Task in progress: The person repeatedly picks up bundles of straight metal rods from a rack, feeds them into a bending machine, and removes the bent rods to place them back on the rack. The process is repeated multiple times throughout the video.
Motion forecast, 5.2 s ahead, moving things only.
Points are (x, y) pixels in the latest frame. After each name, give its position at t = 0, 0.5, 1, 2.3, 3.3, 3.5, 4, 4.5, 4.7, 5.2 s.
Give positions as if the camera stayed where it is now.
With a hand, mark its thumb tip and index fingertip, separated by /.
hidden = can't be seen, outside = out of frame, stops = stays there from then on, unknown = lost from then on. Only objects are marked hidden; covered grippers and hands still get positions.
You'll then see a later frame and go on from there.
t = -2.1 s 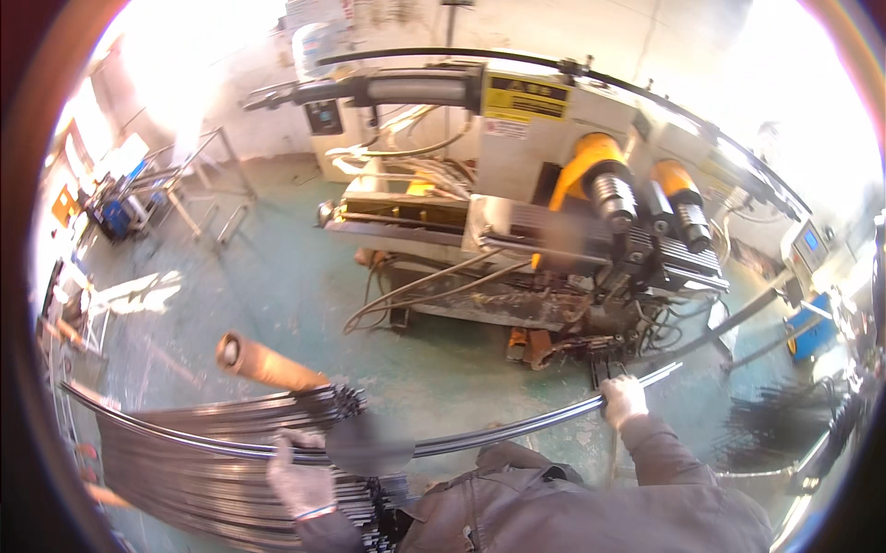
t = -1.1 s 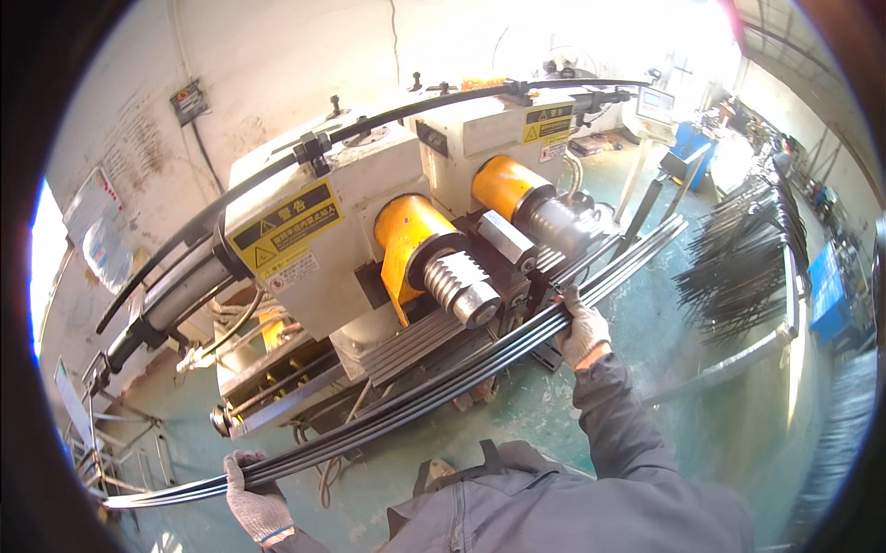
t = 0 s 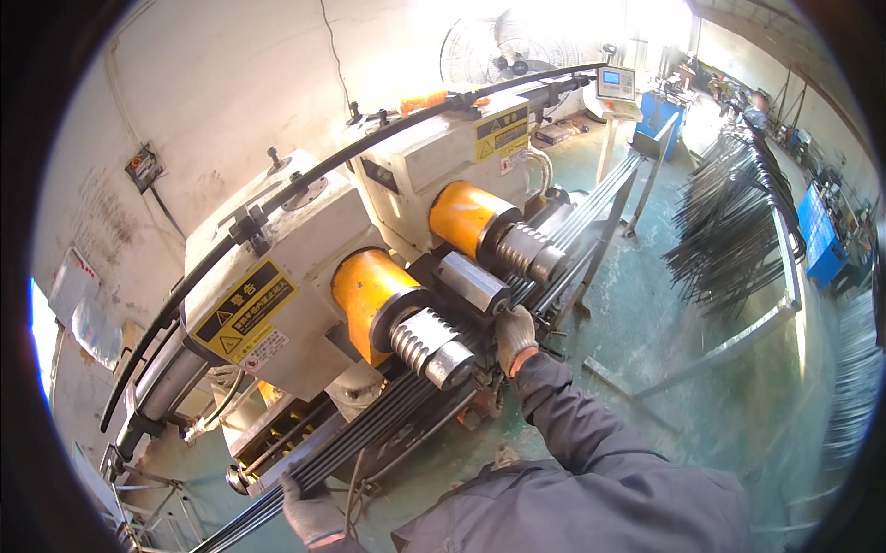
bundle of dark metal rods: (473, 333) (481, 333) (447, 370) (173, 531) (397, 371) (476, 324) (476, 324) (476, 324) (499, 313) (470, 328)
left hand: (280, 474)/(291, 462) (262, 489)/(270, 477) (316, 464)/(324, 450) outside/(205, 548) (332, 494)/(334, 482) (374, 494)/(375, 483) (360, 486)/(369, 475) (287, 488)/(303, 477) (213, 486)/(221, 462) (163, 326)/(165, 309)
right hand: (496, 302)/(488, 309) (505, 297)/(496, 323) (527, 319)/(530, 298) (535, 436)/(542, 441) (522, 407)/(534, 416) (476, 452)/(483, 457) outside (505, 394)/(497, 403) (533, 315)/(526, 322) (488, 279)/(480, 278)

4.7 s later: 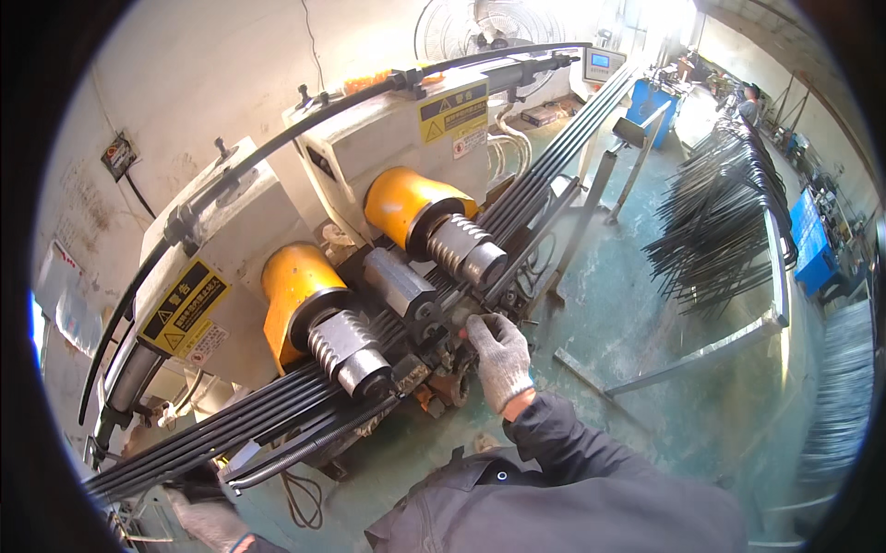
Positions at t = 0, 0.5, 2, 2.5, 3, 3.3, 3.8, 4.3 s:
bundle of dark metal rods: (392, 332) (396, 331) (401, 266) (405, 273) (395, 312) (432, 319) (405, 341) (417, 342)
left hand: (167, 476)/(173, 452) (103, 335)/(108, 316) unknown
right hand: (468, 319)/(463, 324) (425, 275)/(421, 272) (410, 270)/(409, 259) (402, 273)/(400, 261) (409, 293)/(409, 280) (419, 302)/(413, 292) (434, 309)/(428, 289) (423, 287)/(415, 287)

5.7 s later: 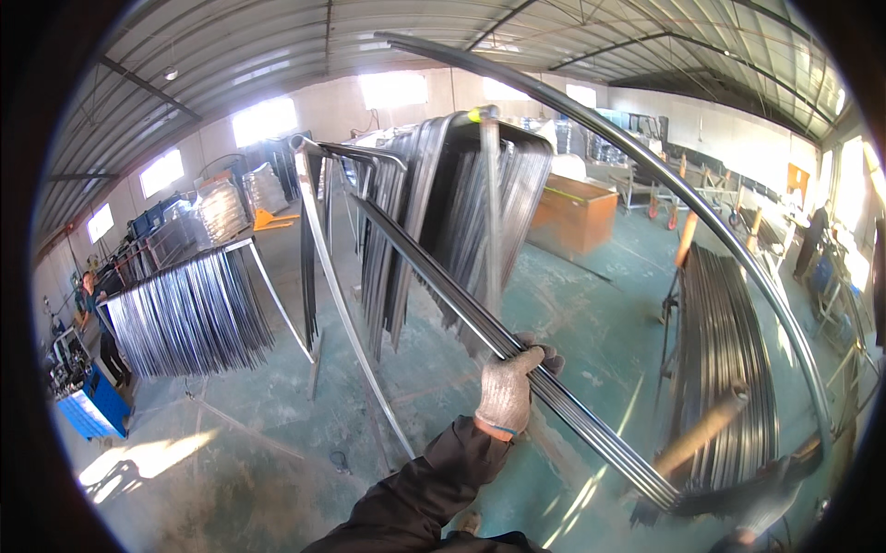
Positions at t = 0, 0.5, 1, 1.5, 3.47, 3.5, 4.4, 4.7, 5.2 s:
bundle of dark metal rods: (748, 491) (627, 219) (375, 212) (419, 229) hidden hidden hidden hidden hidden
bundle of dark metal rods: hidden hidden hidden hidden (722, 449) (716, 463) outside hidden hidden
left hand: (535, 352)/(532, 341) (390, 257)/(387, 252) (361, 270)/(368, 265) (475, 381)/(481, 384) (738, 431)/(743, 428) (736, 434)/(741, 431) (811, 478)/(805, 488) unknown
right hand: (786, 461)/(786, 459) (614, 143)/(619, 144) (381, 226)/(387, 202) (570, 432)/(585, 422) outside outside unknown

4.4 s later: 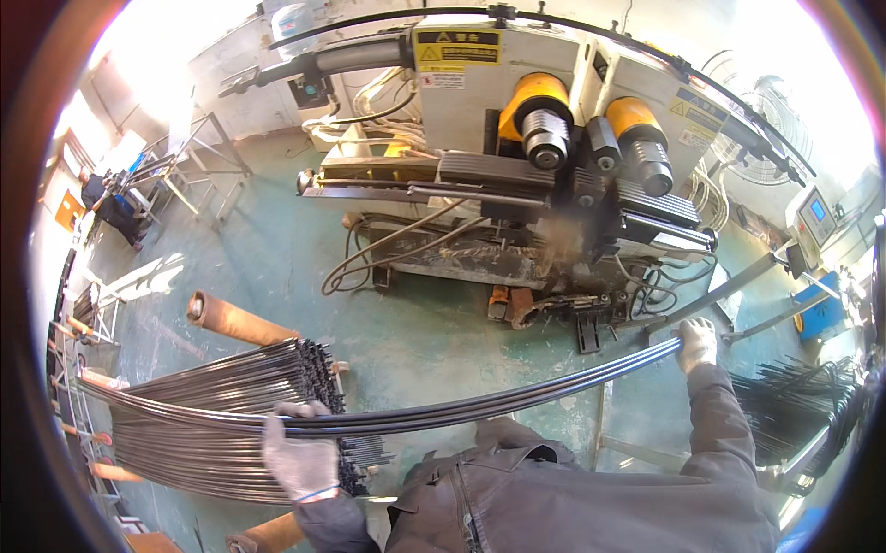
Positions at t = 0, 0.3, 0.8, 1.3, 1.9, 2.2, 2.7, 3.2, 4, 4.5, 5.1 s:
bundle of dark metal rods: (401, 420) (421, 335) (472, 227) (528, 201) (572, 199) (567, 201) (568, 202) (566, 210) (443, 161) (447, 176) (484, 197)
left hand: (267, 413)/(282, 413) (246, 290)/(259, 283) (363, 178)/(374, 174) (300, 166)/(315, 173) (371, 156)/(387, 158) (330, 159)/(343, 160) (338, 156)/(351, 156) (382, 158)/(402, 157) (358, 162)/(371, 164) (241, 171)/(258, 166) (234, 179)/(240, 173)
right hand: (676, 334)/(678, 334) (630, 339)/(631, 330) (628, 272)/(627, 264) (632, 213)/(621, 212) (604, 196)/(600, 200) (594, 192)/(593, 198) (609, 199)/(590, 214) (607, 220)/(596, 225) (530, 275)/(526, 282) (514, 277)/(512, 287) (521, 311)/(514, 320)

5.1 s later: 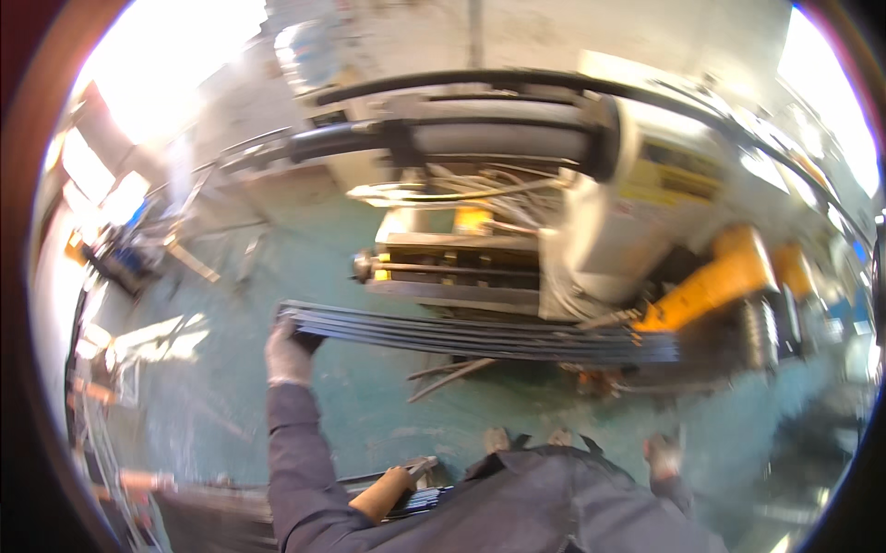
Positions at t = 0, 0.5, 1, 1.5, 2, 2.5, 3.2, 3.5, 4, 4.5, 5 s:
bundle of dark metal rods: (651, 347) (689, 358) (662, 393) (647, 364) (732, 346) (738, 332) (774, 342) (784, 347) stops
left hand: (286, 316)/(291, 303) (253, 321)/(273, 309) (492, 384)/(489, 380) (516, 389)/(513, 380) (522, 361)/(538, 357) (535, 320)/(515, 299) (762, 143)/(731, 101) (839, 193)/(832, 161) (848, 208)/(839, 174) (846, 207)/(838, 171) (856, 215)/(847, 182)
right hand: (656, 435)/(650, 444) (637, 426)/(632, 430) (671, 424)/(668, 430) (671, 420)/(666, 425) (750, 369)/(745, 362) (761, 339)/(748, 333) (773, 320)/(767, 313) (775, 319)/(767, 310) (764, 317)/(758, 309) stops

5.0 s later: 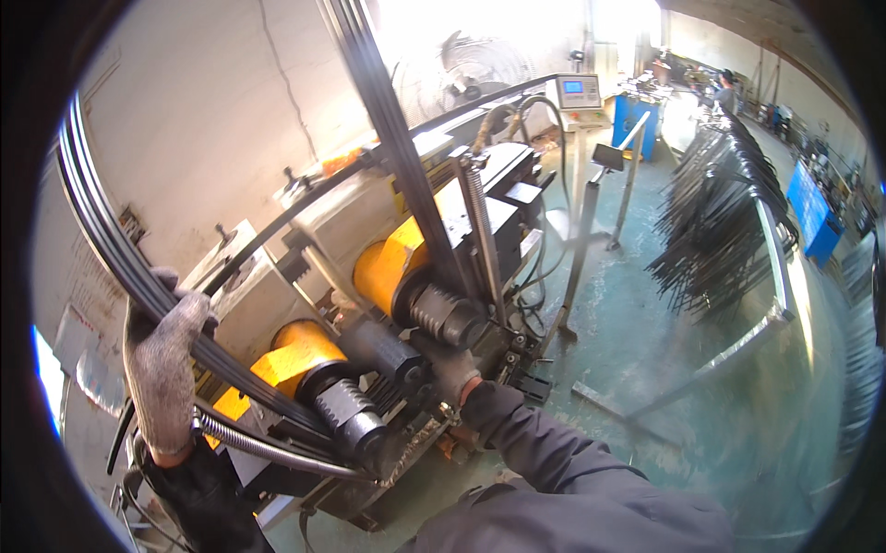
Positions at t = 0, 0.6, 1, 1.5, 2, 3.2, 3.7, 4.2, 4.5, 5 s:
left hand: (187, 299)/(177, 277) (172, 321)/(160, 288) (171, 323)/(161, 297) (171, 323)/(165, 304) (180, 350)/(170, 322) unknown
right hand: (414, 348)/(412, 336) (423, 349)/(422, 343) (430, 362)/(419, 346) (433, 369)/(417, 349) (441, 353)/(432, 337) unknown

